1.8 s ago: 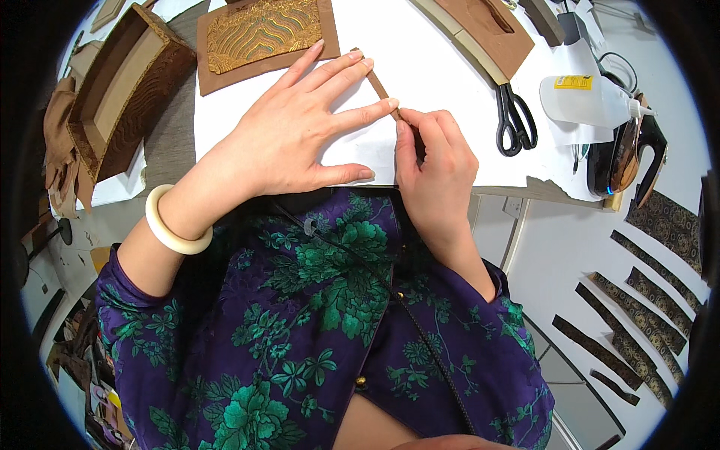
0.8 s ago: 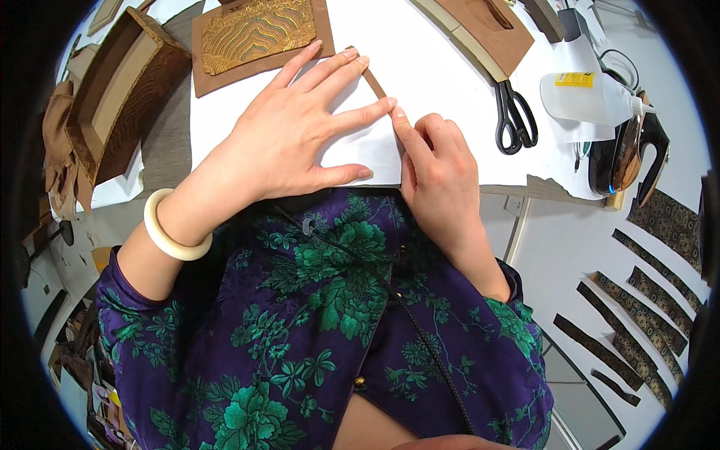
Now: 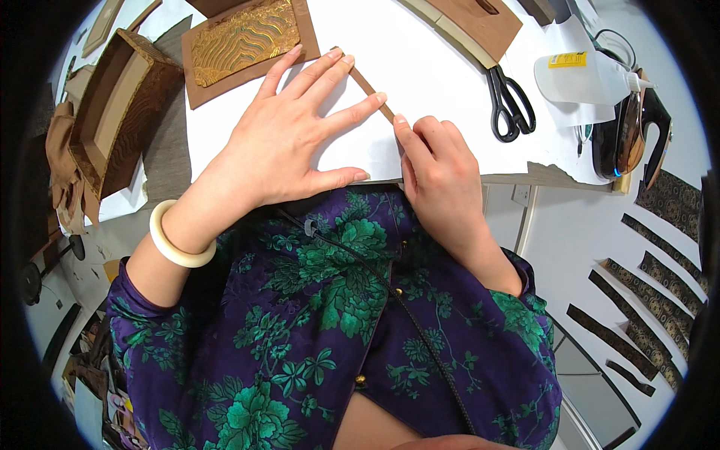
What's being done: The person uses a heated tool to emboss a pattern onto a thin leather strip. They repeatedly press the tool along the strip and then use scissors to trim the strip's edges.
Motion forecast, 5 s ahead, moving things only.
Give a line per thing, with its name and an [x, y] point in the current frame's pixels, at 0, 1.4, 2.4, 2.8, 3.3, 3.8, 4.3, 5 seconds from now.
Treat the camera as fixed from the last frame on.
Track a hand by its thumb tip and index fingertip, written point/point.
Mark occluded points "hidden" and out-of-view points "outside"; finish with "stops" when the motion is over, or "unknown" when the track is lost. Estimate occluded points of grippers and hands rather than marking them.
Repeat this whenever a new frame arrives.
thin brown leather strip: [380, 103] [366, 98] [376, 92] [373, 94] [369, 96] [366, 103] stops
mini iron with yellow handle: hidden hidden hidden outside [477, 42] [444, 75] [443, 78] [450, 80]
left hand: [361, 166]/[383, 96] [343, 177]/[373, 104] [343, 165]/[376, 95] unknown

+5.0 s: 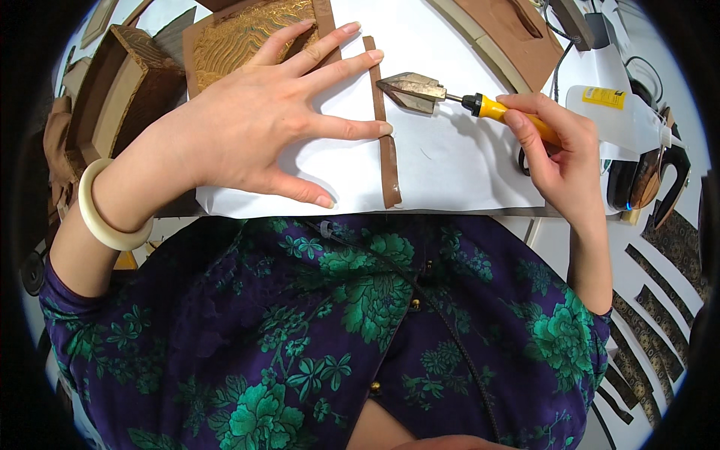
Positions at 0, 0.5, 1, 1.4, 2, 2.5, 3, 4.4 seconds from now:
thin brown leather strip: [381, 118] [383, 121] [383, 116] [385, 118] [390, 115] [386, 114] [388, 115] [397, 116]
mini iron with yellow handle: [470, 102] [459, 110] [457, 91] [452, 71] [463, 42] [458, 90] [448, 57] hidden
left hand: [323, 202]/[375, 128] [323, 199]/[377, 129] [329, 202]/[382, 127] [339, 216]/[384, 129] [342, 206]/[394, 126] [342, 211]/[391, 130] [346, 211]/[389, 128] [357, 194]/[399, 124]
right hand: [505, 115]/[499, 107] [492, 118]/[489, 106] [491, 98]/[491, 92] [486, 80]/[489, 73] [492, 55]/[494, 54] [487, 101]/[490, 92] [478, 65]/[482, 62] unknown

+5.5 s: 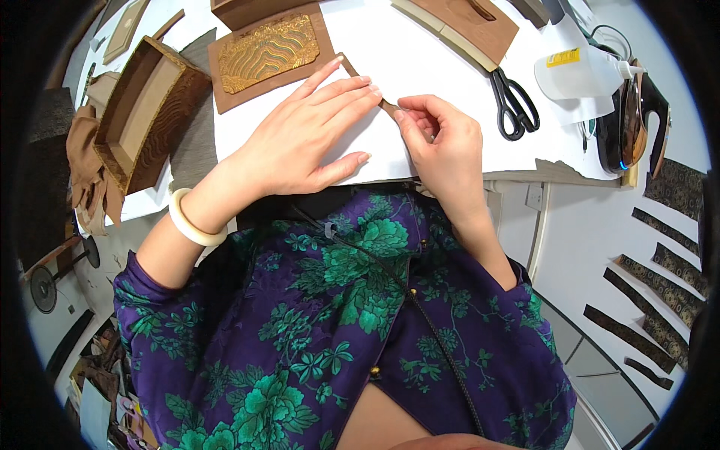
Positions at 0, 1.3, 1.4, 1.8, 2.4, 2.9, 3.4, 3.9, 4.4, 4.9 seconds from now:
thin brown leather strip: [385, 105] [397, 110] stops
left hand: [363, 157]/[377, 94] [375, 145]/[390, 100] [375, 146]/[390, 99] [374, 150]/[393, 98] [379, 151]/[396, 94] [378, 150]/[393, 91] [373, 141]/[390, 87] [375, 143]/[392, 89] [389, 156]/[397, 97] [394, 162]/[400, 99]
right hand: [399, 117]/[403, 105] [421, 154]/[412, 123] [421, 154]/[413, 123] [419, 144]/[419, 128] [414, 127]/[418, 115] [425, 141]/[412, 113] [426, 149]/[413, 114] [426, 148]/[414, 116] stops

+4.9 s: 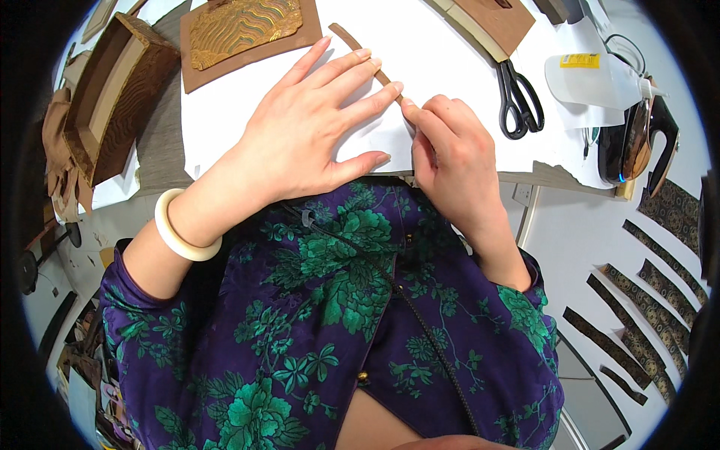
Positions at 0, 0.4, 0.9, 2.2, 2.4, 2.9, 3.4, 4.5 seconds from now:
thin brown leather strip: [395, 92] [396, 94] [396, 93] [367, 82] [368, 81] [365, 79] [374, 77] [370, 83]
left hand: [382, 152]/[394, 83] [383, 158]/[399, 88] [384, 161]/[406, 93] [335, 187]/[373, 110] [335, 187]/[374, 110] [337, 180]/[370, 106] [334, 172]/[374, 103] [332, 176]/[374, 108]
right hand: [418, 137]/[406, 107] [422, 136]/[418, 110] [425, 140]/[419, 113] unknown

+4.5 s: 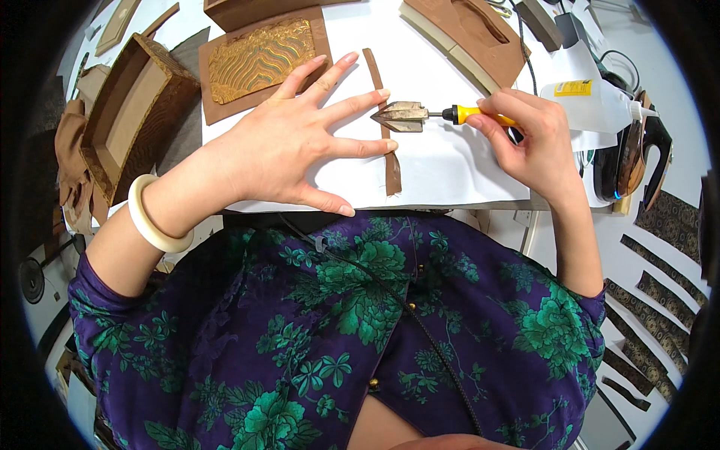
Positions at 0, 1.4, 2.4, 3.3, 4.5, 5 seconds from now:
mini iron with yellow handle: [449, 114] [431, 67] [448, 102] [447, 119] [447, 112] [430, 66]
right hand: [471, 118]/[485, 114] [448, 71]/[470, 72] [469, 105]/[488, 104] [468, 126]/[483, 122] [468, 121]/[481, 116] [449, 71]/[466, 66]

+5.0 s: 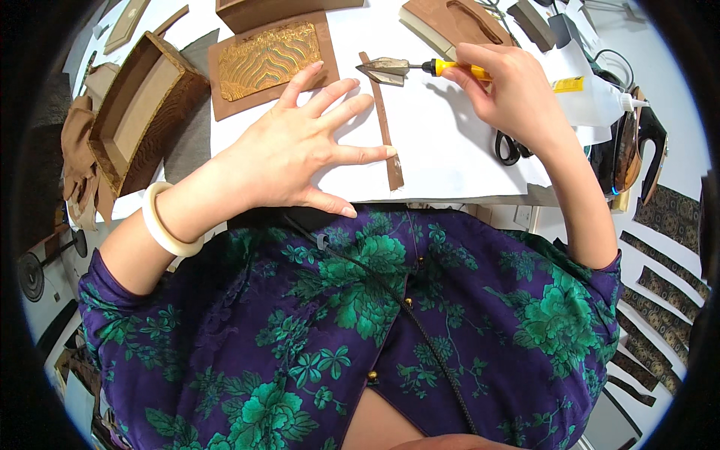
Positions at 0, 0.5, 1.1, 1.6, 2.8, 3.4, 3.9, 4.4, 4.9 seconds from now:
thin brown leather strip: [382, 118] [383, 120] [390, 121] [386, 117] [387, 134] stops
mini iron with yellow handle: [430, 67] [445, 20] hidden hidden hidden hidden hidden hidden hidden
left hand: [350, 209]/[390, 151] [353, 210]/[388, 150] [364, 215]/[401, 154] [371, 208]/[398, 144] [375, 197]/[382, 120] [381, 193]/[389, 122] [380, 191]/[395, 123] [381, 190]/[387, 123] [377, 189]/[393, 122]
right hand: [447, 72]/[464, 68] [470, 27]/[490, 29] unknown

